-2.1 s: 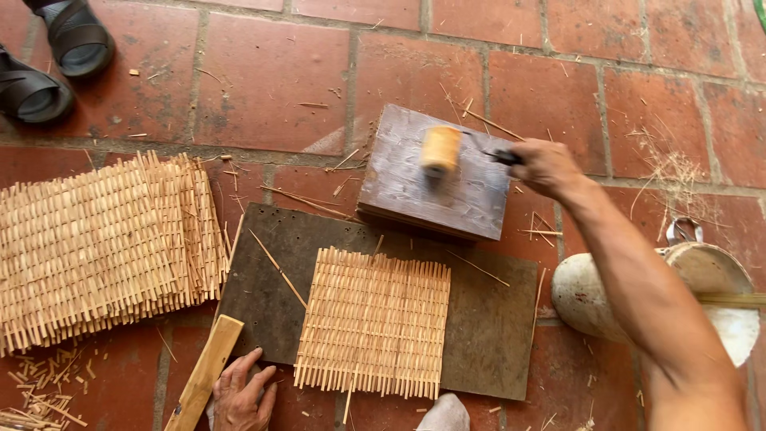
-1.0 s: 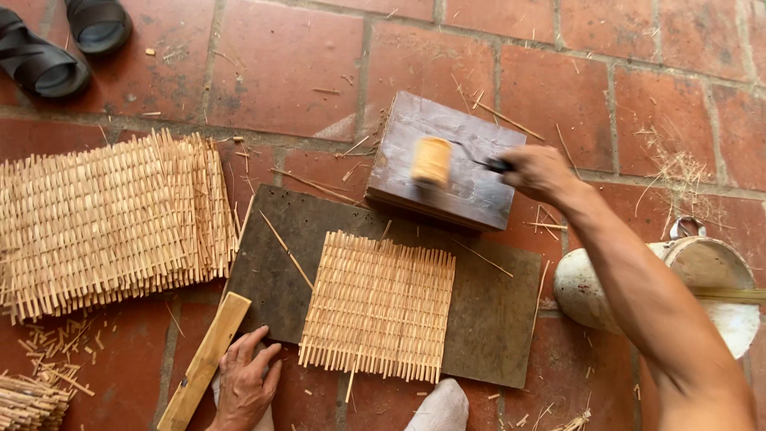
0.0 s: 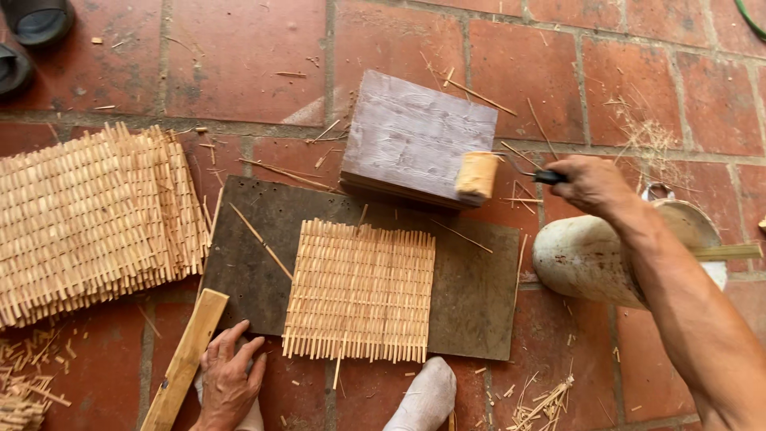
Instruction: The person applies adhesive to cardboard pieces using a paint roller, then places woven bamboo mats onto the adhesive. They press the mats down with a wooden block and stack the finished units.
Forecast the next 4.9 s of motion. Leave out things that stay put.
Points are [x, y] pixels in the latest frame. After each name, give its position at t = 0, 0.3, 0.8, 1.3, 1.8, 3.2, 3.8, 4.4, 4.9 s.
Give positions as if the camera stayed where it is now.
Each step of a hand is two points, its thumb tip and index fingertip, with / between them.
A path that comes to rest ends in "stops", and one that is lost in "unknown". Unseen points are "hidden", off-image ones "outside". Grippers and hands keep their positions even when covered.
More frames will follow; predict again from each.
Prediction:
paint roller with black handle: [494, 172] [359, 145] [491, 188] [746, 219] [678, 309] [669, 340] stops
woven bamboo mat: [361, 291] [361, 291] [361, 291] [361, 291] [361, 291] [415, 140] [412, 145] [409, 145] [378, 173]
left hand: [263, 362]/[261, 340] [263, 355]/[260, 337] [264, 357]/[261, 339] [266, 349]/[263, 332] [264, 349]/[260, 328] [310, 127]/[312, 103] [340, 133]/[342, 123] [337, 142]/[334, 130] [301, 160]/[301, 156]
right hand: [552, 189]/[543, 176] [413, 170]/[419, 162] [551, 201]/[534, 190] [705, 283]/[714, 276] [657, 358]/[687, 346] [502, 177]/[509, 152] [473, 166]/[474, 156] [475, 170]/[471, 167] [448, 202]/[444, 202]

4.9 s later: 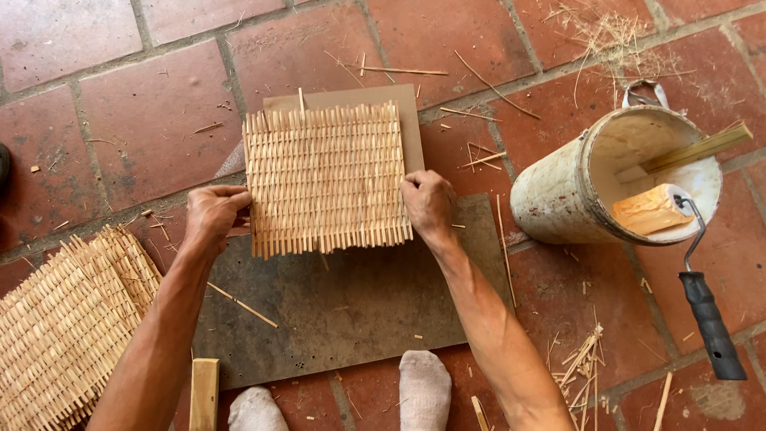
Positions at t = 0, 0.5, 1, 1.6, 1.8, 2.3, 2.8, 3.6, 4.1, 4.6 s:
woven bamboo mat: [327, 178] [325, 216] [327, 218] [320, 225] [319, 227] [317, 255] [299, 253] [287, 256] [275, 259] outside
left hand: [248, 195]/[249, 191] [248, 238]/[247, 230] [249, 236]/[248, 230] [257, 239]/[259, 235] [257, 242]/[258, 239] [224, 289]/[220, 279] [181, 330]/[166, 316] [184, 344]/[173, 302] [179, 331]/[170, 299] unknown
right hand: [406, 180]/[405, 181] [405, 231]/[407, 220] [406, 236]/[407, 223] [380, 248]/[381, 234] [380, 248]/[382, 233] [423, 271]/[423, 244] [415, 254]/[415, 225] [411, 246]/[405, 221] [396, 251]/[389, 226] outside

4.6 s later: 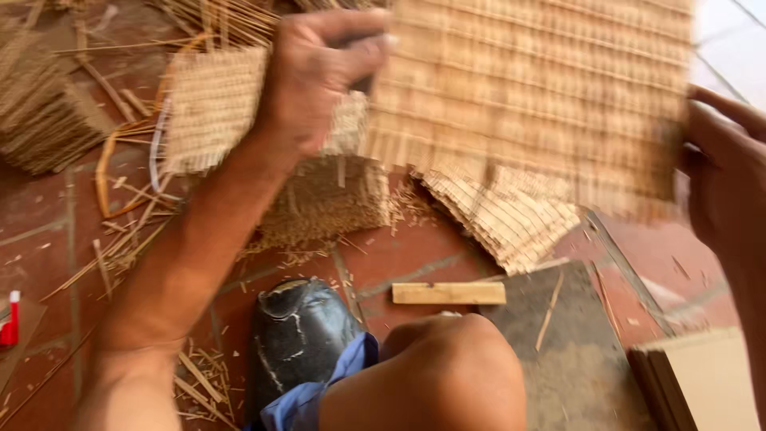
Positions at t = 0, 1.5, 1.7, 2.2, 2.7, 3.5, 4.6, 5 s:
woven bamboo mat: [533, 90] [298, 91] [297, 89] [298, 94] [296, 96] [294, 101] [288, 88] [288, 89]
left hand: [384, 43]/[392, 24] [228, 105]/[217, 100] [225, 110]/[219, 115] [244, 94]/[259, 104] [325, 114]/[278, 72] [310, 122]/[295, 79] [196, 81]/[187, 51] [201, 90]/[178, 41]
right hand: [687, 117]/[651, 112] [378, 86]/[376, 80] [374, 88]/[374, 91] [373, 85]/[363, 85] [338, 75]/[334, 43] [297, 93]/[310, 64] [299, 81]/[309, 52] [298, 83]/[309, 52]

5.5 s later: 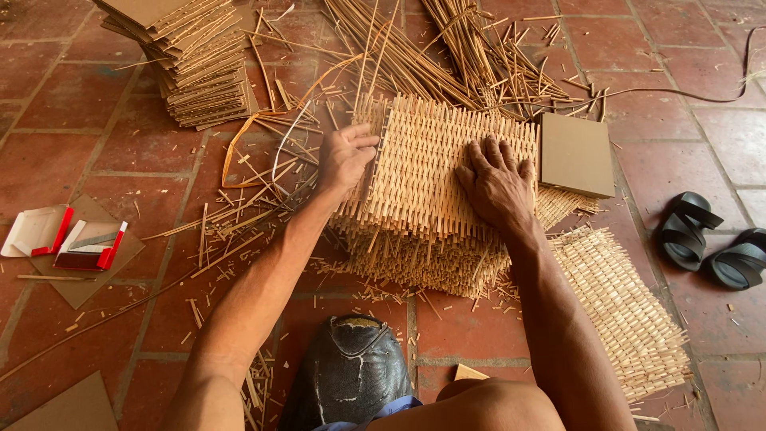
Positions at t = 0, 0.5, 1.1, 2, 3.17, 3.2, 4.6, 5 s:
left hand: [371, 151]/[364, 126] [374, 146]/[368, 123] [368, 146]/[365, 136] [455, 201]/[453, 203] [442, 203]/[427, 194] [435, 205]/[420, 192] [412, 205]/[394, 188] [404, 205]/[386, 193]
right hand: [457, 167]/[475, 138] [457, 168]/[474, 141] [458, 169]/[474, 143] [465, 163]/[477, 136] [384, 111]/[374, 93] [384, 108]/[374, 90] [376, 111]/[375, 114] [375, 143]/[379, 135]

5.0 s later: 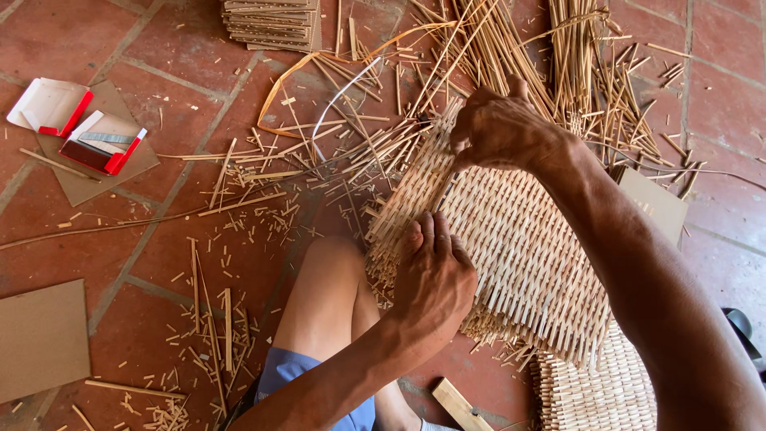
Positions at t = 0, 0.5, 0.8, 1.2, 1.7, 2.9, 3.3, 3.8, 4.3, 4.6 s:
left hand: [457, 261]/[440, 236] [454, 263]/[435, 246] [460, 267]/[445, 234] [458, 264]/[444, 230] [456, 267]/[444, 233] [468, 278]/[451, 236] [469, 280]/[452, 239] [458, 271]/[444, 244] [447, 255]/[443, 243] [447, 260]/[443, 249]
right hand: [448, 169]/[455, 159] [444, 167]/[458, 157] [434, 168]/[463, 166] [442, 183]/[463, 170] [469, 153]/[471, 156] [460, 151]/[466, 145] [458, 153]/[464, 148] [464, 149]/[467, 152] [469, 130]/[469, 135] [468, 126]/[464, 139]

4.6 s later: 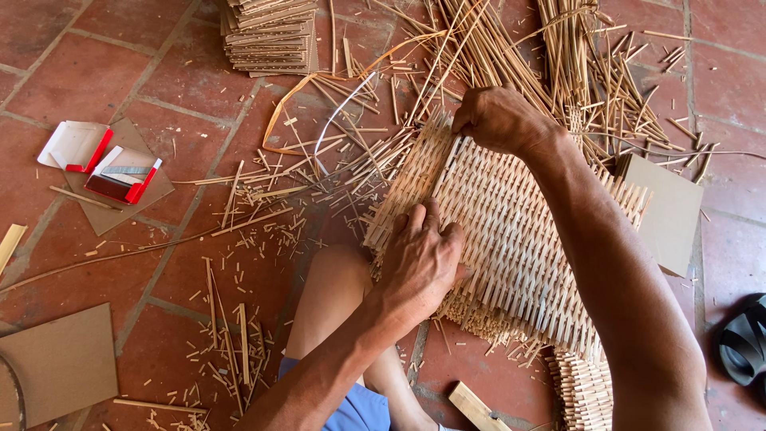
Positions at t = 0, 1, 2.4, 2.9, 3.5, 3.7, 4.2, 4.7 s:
left hand: [447, 253]/[442, 243] [461, 261]/[444, 231] [464, 269]/[445, 218] [464, 261]/[445, 215] [469, 265]/[448, 216] [467, 262]/[445, 218] [467, 266]/[442, 231] [432, 218]/[435, 197]
right hand: [459, 122]/[456, 135] [459, 127]/[454, 136] [476, 114]/[459, 107] [462, 118]/[462, 125] [459, 126]/[464, 123] [460, 128]/[459, 124] [457, 156]/[446, 155] [701, 258]/[700, 241]

